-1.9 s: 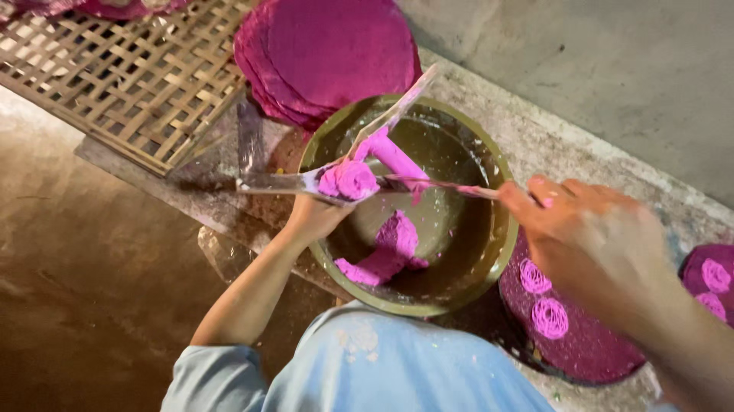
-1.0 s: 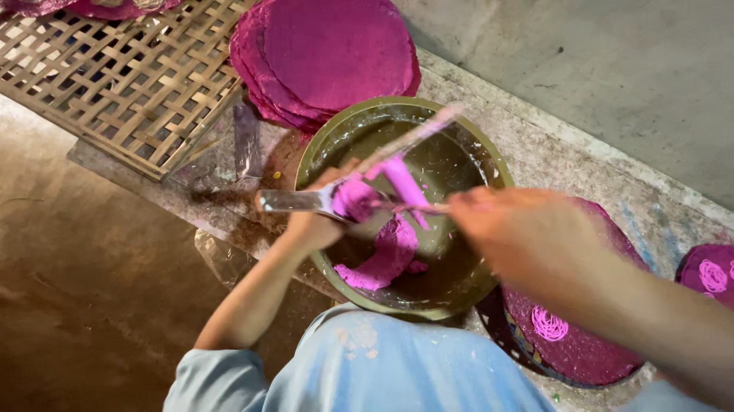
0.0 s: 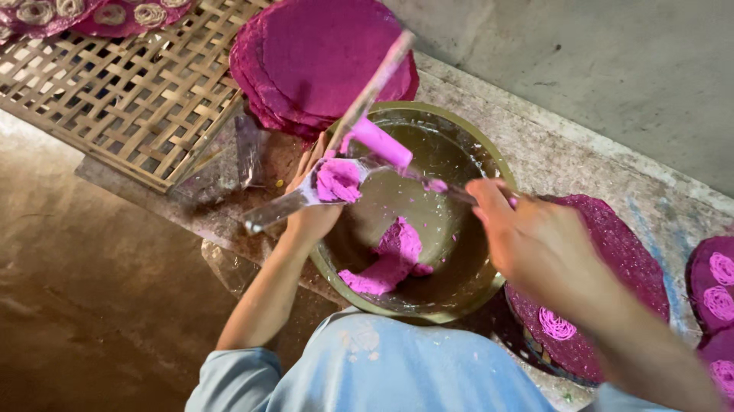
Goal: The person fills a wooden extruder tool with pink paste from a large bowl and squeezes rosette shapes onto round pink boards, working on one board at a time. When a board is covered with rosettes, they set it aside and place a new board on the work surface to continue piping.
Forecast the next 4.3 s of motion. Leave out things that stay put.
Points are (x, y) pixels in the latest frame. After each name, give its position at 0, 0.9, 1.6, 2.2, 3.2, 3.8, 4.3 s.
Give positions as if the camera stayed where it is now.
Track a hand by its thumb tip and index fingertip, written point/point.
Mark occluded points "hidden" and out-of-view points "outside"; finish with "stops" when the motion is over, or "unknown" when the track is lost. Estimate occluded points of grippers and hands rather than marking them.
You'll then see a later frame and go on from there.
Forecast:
wooden extruder press: (342, 172) (342, 162) (480, 279) (554, 311) outside (627, 327) (583, 281)
thin spatula: (436, 185) (424, 232) hidden hidden (438, 260) stops
left hand: (356, 179)/(353, 146) (350, 173)/(338, 130) (457, 307)/(458, 272) (563, 340)/(578, 306) (501, 287)/(497, 259) (584, 249)/(625, 228) (533, 206)/(546, 206)
right hand: (477, 216)/(465, 191) (454, 258)/(438, 236) (576, 281)/(590, 208) (653, 397)/(586, 305) (707, 410)/(674, 359) (681, 367)/(610, 377) (633, 314)/(604, 348)

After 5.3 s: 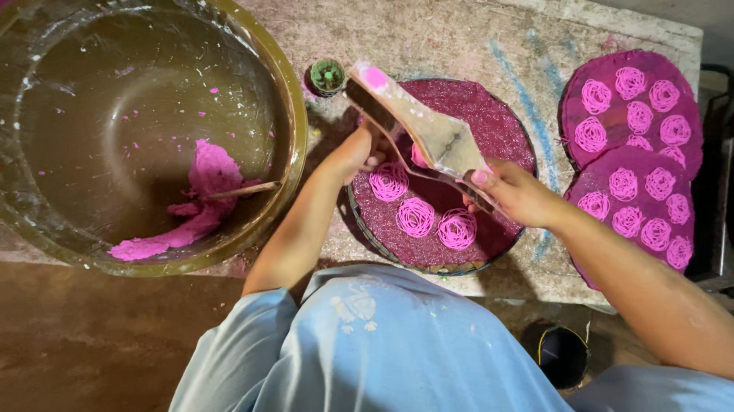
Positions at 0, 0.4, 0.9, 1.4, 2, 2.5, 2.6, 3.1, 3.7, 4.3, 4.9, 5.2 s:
wooden extruder press: (430, 147) (445, 140) (423, 99) (414, 99) (433, 85) (458, 162) (465, 160) (464, 143) (469, 133) (472, 128) (465, 94) (462, 98)
left hand: (383, 104)/(403, 117) (374, 150)/(366, 111) (325, 5)/(357, 13) (323, 12)/(353, 19) (380, 48)/(411, 75) (370, 70)/(417, 68) (387, 54)/(419, 76) (387, 53)/(408, 79) (417, 75)/(450, 98) (424, 68)/(435, 65) (384, 1)/(408, 31) (388, 11)/(410, 34)
right hand: (475, 173)/(467, 193) (494, 175)/(467, 185) (468, 124)/(459, 154) (463, 117)/(458, 150) (477, 110)/(472, 135) (517, 177)/(490, 210) (512, 180)/(498, 220) (507, 169)/(504, 194) (511, 165)/(510, 190) (518, 158)/(503, 186) (501, 117)/(503, 136) (502, 118)/(504, 142)

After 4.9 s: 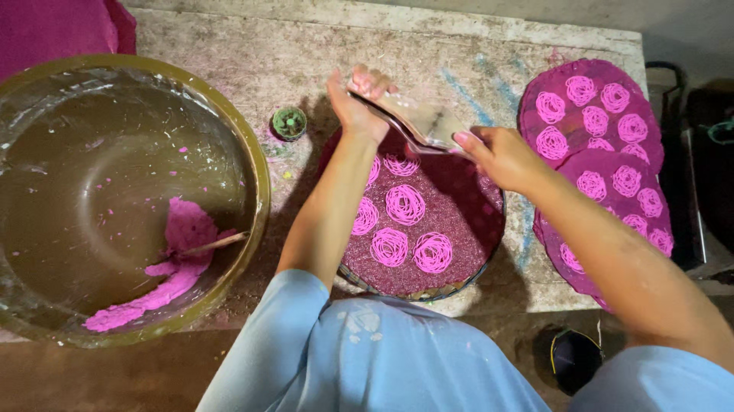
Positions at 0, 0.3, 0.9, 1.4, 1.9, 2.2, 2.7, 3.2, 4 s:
wooden extruder press: (419, 124) (416, 127) (438, 98) (305, 215) (156, 333) (113, 268) (27, 264) (31, 264) (59, 243)
thin spatula: (211, 245) (211, 245) (211, 245) (211, 245) (211, 245) (204, 231) (195, 212) (218, 233) (17, 269)
left hand: (327, 51)/(353, 75) (333, 59)/(356, 77) (397, 83)/(409, 91) (357, 249)/(372, 206) (121, 336)/(140, 306) (41, 322)/(100, 299) (77, 261)/(34, 251) (59, 255)/outside (95, 259)/(47, 220)
right hand: (457, 139)/(464, 156) (458, 141)/(466, 161) (474, 120)/(478, 143) (401, 248)/(413, 182) (270, 346)/(272, 314) (185, 162)/(177, 161) (232, 231)/(221, 217) (245, 245)/(245, 242) (63, 273)/(53, 264)

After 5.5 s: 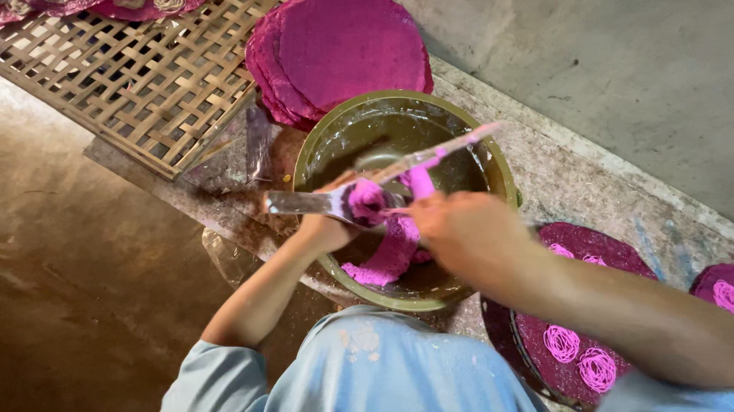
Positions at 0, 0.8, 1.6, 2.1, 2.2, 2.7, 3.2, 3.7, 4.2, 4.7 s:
wooden extruder press: (369, 195) (362, 186) (347, 155) (329, 171) (338, 185) (350, 162) (418, 230) (570, 389) outside outside
thin spatula: (398, 211) (404, 193) (388, 168) (453, 141) (446, 140) (400, 179) (395, 221) (390, 257) stops
left hand: (373, 204)/(380, 186) (361, 197)/(367, 152) (352, 164)/(342, 135) (321, 209)/(326, 188) (326, 228)/(332, 209) (362, 203)/(360, 184) (403, 276)/(414, 257) (532, 396)/(537, 365) outside (705, 322)/outside
right hand: (433, 219)/(434, 214) (459, 204)/(438, 191) (420, 212)/(413, 188) (488, 176)/(480, 144) (495, 163)/(479, 136) (423, 203)/(417, 179) (519, 241)/(520, 174) outside outside outside

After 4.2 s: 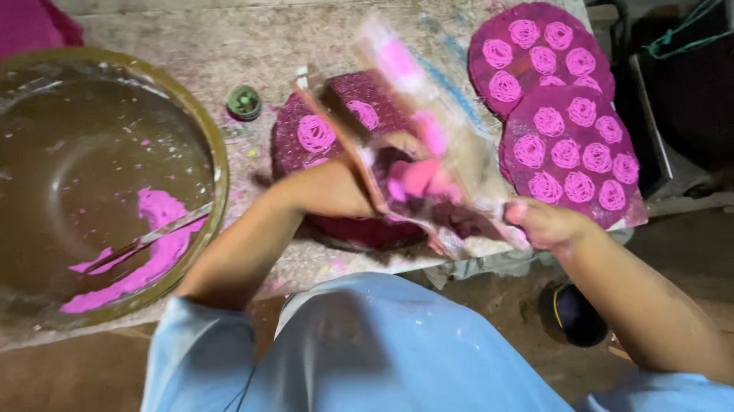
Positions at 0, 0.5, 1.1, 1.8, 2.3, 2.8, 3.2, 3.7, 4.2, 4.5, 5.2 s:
wooden extruder press: (419, 181) (487, 160) (466, 144) (482, 130) (453, 149) (435, 119) (432, 114) (437, 102) (430, 106) (411, 70) (419, 56)
left hand: (393, 231)/(430, 157) (420, 91)/(443, 73) (401, 70)/(416, 71) (426, 112)/(435, 125) (364, 79)/(412, 55) (351, 54)/(372, 62) (351, 48)/(372, 54) (388, 84)/(409, 101) (341, 26)/(385, 20) outside/(351, 10) outside
right hand: (522, 199)/(445, 192) (548, 180)/(508, 207) (515, 169)/(502, 210) (529, 159)/(513, 183) (508, 165)/(480, 195) (478, 135)/(479, 173) (478, 127)/(485, 165) (481, 122)/(476, 140) (483, 113)/(470, 150) (456, 88)/(458, 119) (465, 70)/(473, 97)

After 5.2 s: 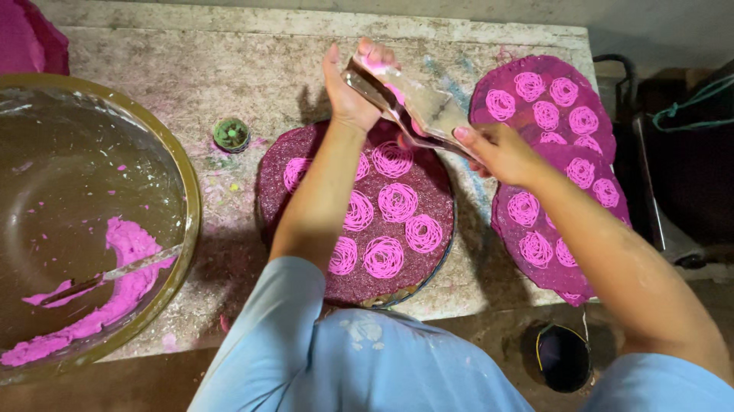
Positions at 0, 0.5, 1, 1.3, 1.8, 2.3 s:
wooden extruder press: (415, 114) (449, 105) (455, 154) (452, 155) (452, 140) (474, 121)
left hand: (333, 33)/(367, 48) (385, 91)/(382, 94) (370, 61)/(398, 91) (364, 69)/(392, 99) (375, 62)/(404, 82) (441, 118)/(442, 107)
right hand: (463, 132)/(470, 156) (478, 132)/(470, 155) (495, 171)/(496, 202) (490, 173)/(498, 196) (499, 160)/(507, 181) (505, 154)/(506, 169)

